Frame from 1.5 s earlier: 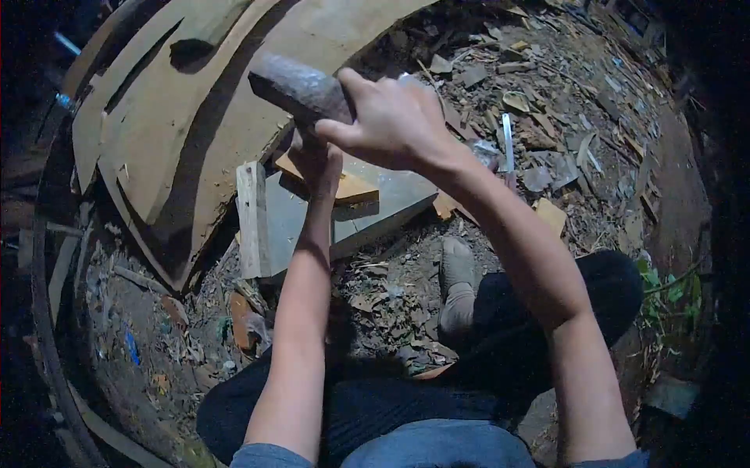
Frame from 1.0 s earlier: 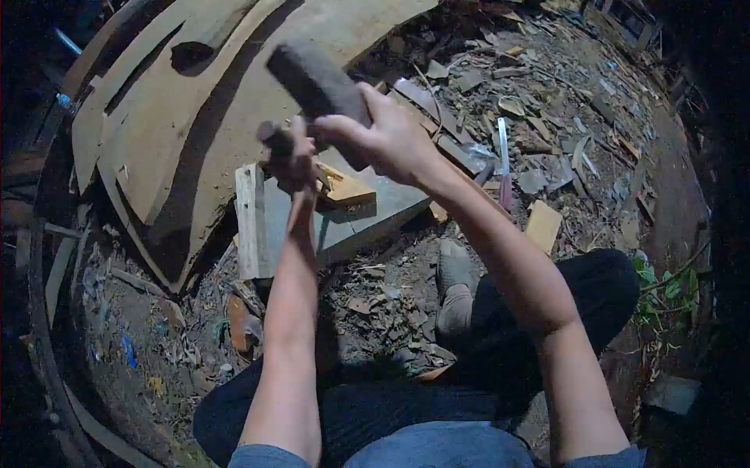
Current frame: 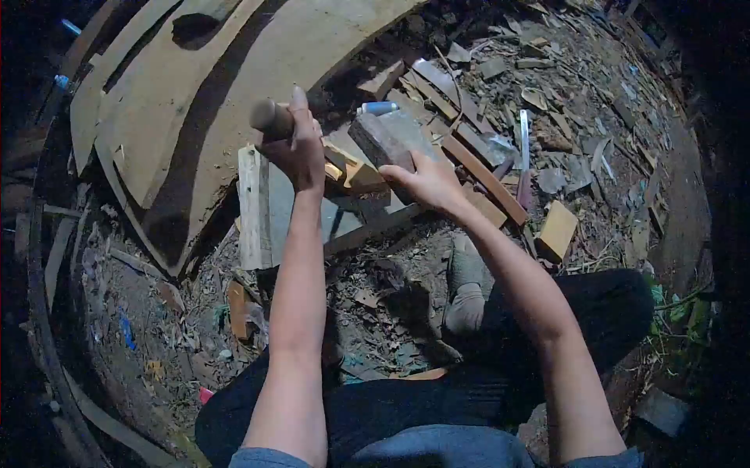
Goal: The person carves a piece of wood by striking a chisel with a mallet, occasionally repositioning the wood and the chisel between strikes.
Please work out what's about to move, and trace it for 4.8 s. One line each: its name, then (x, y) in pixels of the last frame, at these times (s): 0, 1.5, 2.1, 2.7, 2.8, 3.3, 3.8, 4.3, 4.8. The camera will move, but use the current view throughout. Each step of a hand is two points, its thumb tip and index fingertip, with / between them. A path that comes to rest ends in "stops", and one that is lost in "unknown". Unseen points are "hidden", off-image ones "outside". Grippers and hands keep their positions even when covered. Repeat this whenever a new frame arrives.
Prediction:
dark wooden block mallet: (387, 147) (357, 108) (363, 114) (364, 114) (364, 114) (365, 112) (326, 47) (315, 84) (333, 27)
chisel with wooden handle: (291, 137) (275, 133) (300, 138) (302, 142) (299, 142) (303, 141) (321, 129) (327, 144) (338, 125)
left hand: (296, 91)/(292, 110) (271, 90)/(273, 108) (305, 98)/(308, 114) (305, 102)/(306, 119) (304, 101)/(305, 118) (310, 101)/(314, 117) (346, 102)/(331, 105) (355, 109)/(344, 103) (369, 104)/(355, 96)
right hand: (382, 170)/(405, 159) (361, 141)/(386, 121) (370, 141)/(389, 126) (364, 142)/(392, 127) (366, 143)/(393, 127) (370, 142)/(396, 130) (370, 110)/(390, 47) (358, 151)/(376, 86) (367, 135)/(399, 70)

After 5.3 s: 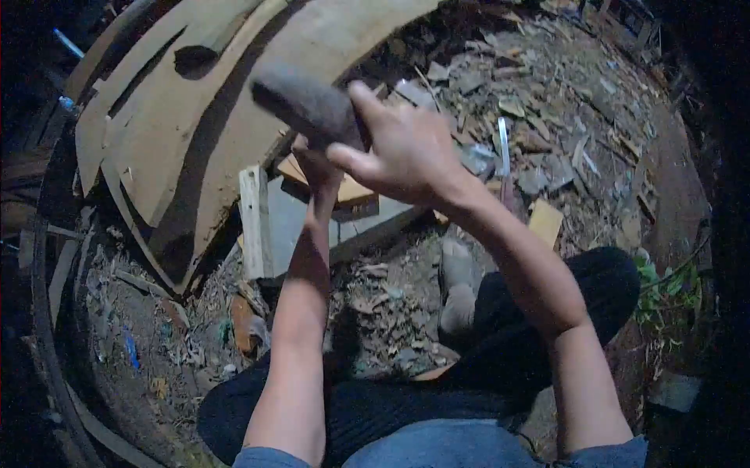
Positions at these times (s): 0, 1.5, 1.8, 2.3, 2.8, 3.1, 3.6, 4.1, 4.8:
dark wooden block mallet: (312, 108) (359, 127) (360, 129) (342, 113) (345, 119) (344, 118) (344, 119) (301, 108) (307, 118)
chisel with wooden handle: (316, 152) (281, 155) (288, 154) (287, 155) (288, 153) (290, 153) (292, 153) (312, 154) (300, 154)
left hand: (342, 128)/(331, 121) (280, 120)/(282, 132) (295, 122)/(298, 135) (293, 120)/(291, 132) (294, 119)/(297, 134) (295, 121)/(298, 133) (296, 122)/(294, 133) (329, 126)/(321, 121) (318, 137)/(308, 136)
right hand: (336, 149)/(360, 96) (358, 150)/(381, 138) (359, 152)/(380, 137) (345, 141)/(373, 130) (348, 145)/(372, 129) (348, 145)/(371, 130) (348, 145)/(371, 127) (323, 131)/(344, 85) (326, 152)/(352, 119)

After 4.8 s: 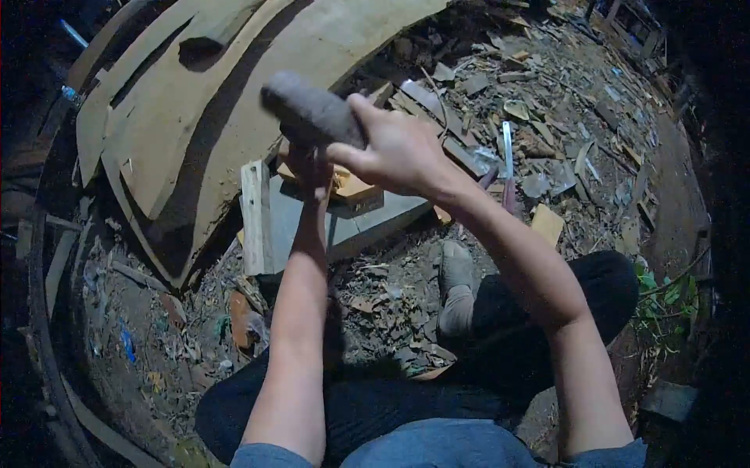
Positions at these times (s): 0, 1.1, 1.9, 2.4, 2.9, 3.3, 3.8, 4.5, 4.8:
dark wooden block mallet: (316, 113) (360, 128) (307, 76) (305, 97) (296, 143) (298, 144) (332, 105) (336, 125) (339, 123)
chisel with wooden handle: (305, 150) (299, 153) (307, 152) (320, 153) (309, 177) (292, 166) (266, 151) (281, 163) (281, 160)
yellow wood block with carved slot: (345, 186) (331, 193) (340, 207) stops
left hand: (324, 133)/(313, 132) (314, 120)/(312, 137) (331, 133)/(321, 134) (344, 133)/(335, 136) (334, 138)/(327, 144) (310, 131)/(309, 139) (267, 120)/(266, 131) (289, 134)/(287, 147) (290, 132)/(288, 143)
right hand: (334, 149)/(361, 116) (360, 150)/(387, 146) (331, 130)/(354, 79) (326, 155)/(357, 100) (329, 173)/(347, 114) (327, 185)/(342, 130) (340, 139)/(370, 112) (341, 154)/(369, 141) (350, 152)/(369, 134)

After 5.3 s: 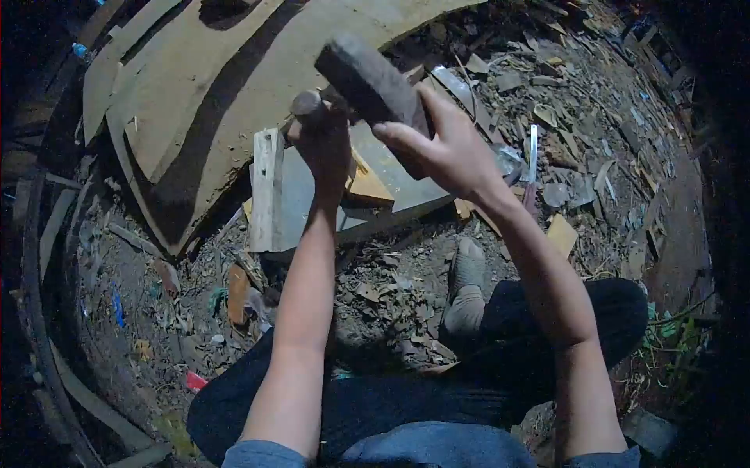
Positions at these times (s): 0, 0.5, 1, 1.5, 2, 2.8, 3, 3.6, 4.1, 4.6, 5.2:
dark wooden block mallet: (373, 94) (359, 38) (387, 88) (387, 90) (381, 95) (347, 105) (345, 83) (389, 81) (382, 91) (352, 103) (373, 103)
chisel with wooden handle: (319, 126) (341, 135) (278, 139) (309, 135) (311, 134) (336, 146) (326, 143) (287, 132) (310, 139) (334, 143) (292, 144)
left hand: (332, 107)/(330, 103) (362, 126)/(349, 116) (282, 101)/(279, 114) (324, 104)/(321, 117) (330, 104)/(319, 110) (332, 104)/(328, 112) (331, 109)/(327, 117) (293, 94)/(291, 106) (323, 106)/(316, 117) (364, 114)/(341, 103) (284, 105)/(284, 126)
right hand: (380, 127)/(406, 114) (372, 126)/(416, 78) (390, 131)/(421, 109) (390, 126)/(418, 116) (387, 129)/(412, 118) (372, 155)/(397, 100) (373, 153)/(410, 90) (390, 117)/(419, 108) (386, 129)/(418, 117) (373, 147)/(396, 103) (385, 150)/(417, 108)

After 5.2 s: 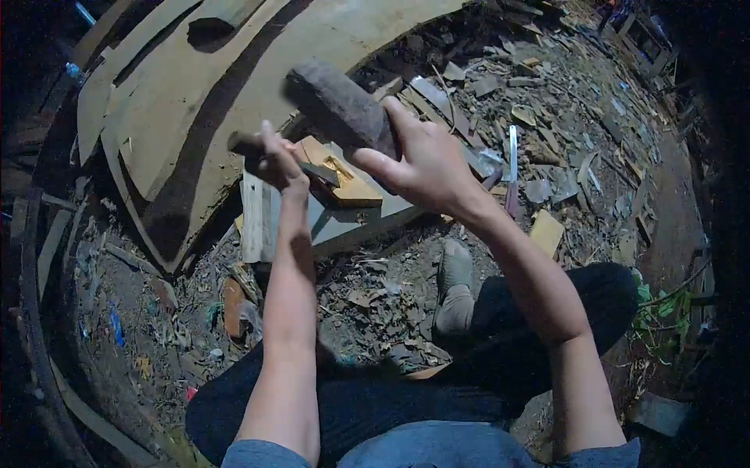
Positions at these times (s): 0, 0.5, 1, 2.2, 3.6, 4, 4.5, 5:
dark wooden block mallet: (343, 115) (348, 106) (344, 110) (305, 79) (321, 99) (337, 63) (342, 97) (353, 107)
chisel with wooden handle: (277, 158) (296, 136) (304, 140) hidden (324, 141) (346, 137) (332, 140) (267, 162)
left hand: (267, 123)/(269, 142) (303, 103)/(298, 113) (320, 113)/(317, 121) (342, 111)/(339, 120) (335, 107)/(334, 106) (373, 125)/(361, 117) (340, 111)/(333, 117) (250, 130)/(259, 146)
right hand: (355, 156)/(384, 116) (359, 144)/(388, 116) (356, 148)/(385, 119) (336, 150)/(363, 80) (343, 143)/(361, 85) (353, 119)/(389, 74) (357, 135)/(384, 97) (357, 127)/(370, 134)

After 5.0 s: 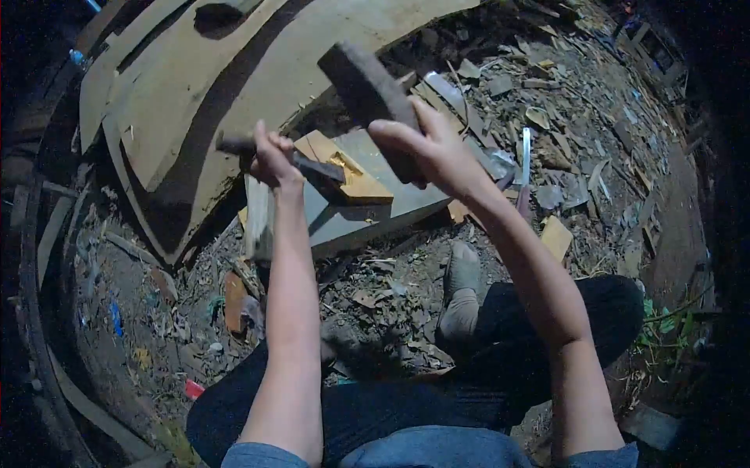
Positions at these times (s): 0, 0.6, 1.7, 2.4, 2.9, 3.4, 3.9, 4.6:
dark wooden block mallet: (373, 103) (380, 94) (348, 102) (376, 94) (379, 96) (371, 99) stops
chisel with wooden handle: (274, 156) (305, 131) (342, 141) (267, 149) (309, 137) (323, 130) stops
left hand: (258, 122)/(267, 139) (315, 93)/(309, 106) (375, 104)/(352, 93) (256, 111)/(255, 124) (319, 98)/(307, 109) (341, 109)/(335, 113) (345, 118)/(335, 107) (350, 117)/(342, 118)
right hand: (378, 127)/(388, 133) (386, 120)/(394, 120) (379, 143)/(400, 93) (387, 136)/(420, 113) (389, 136)/(423, 117) (382, 140)/(412, 120) (381, 144)/(413, 117) (381, 142)/(410, 113)

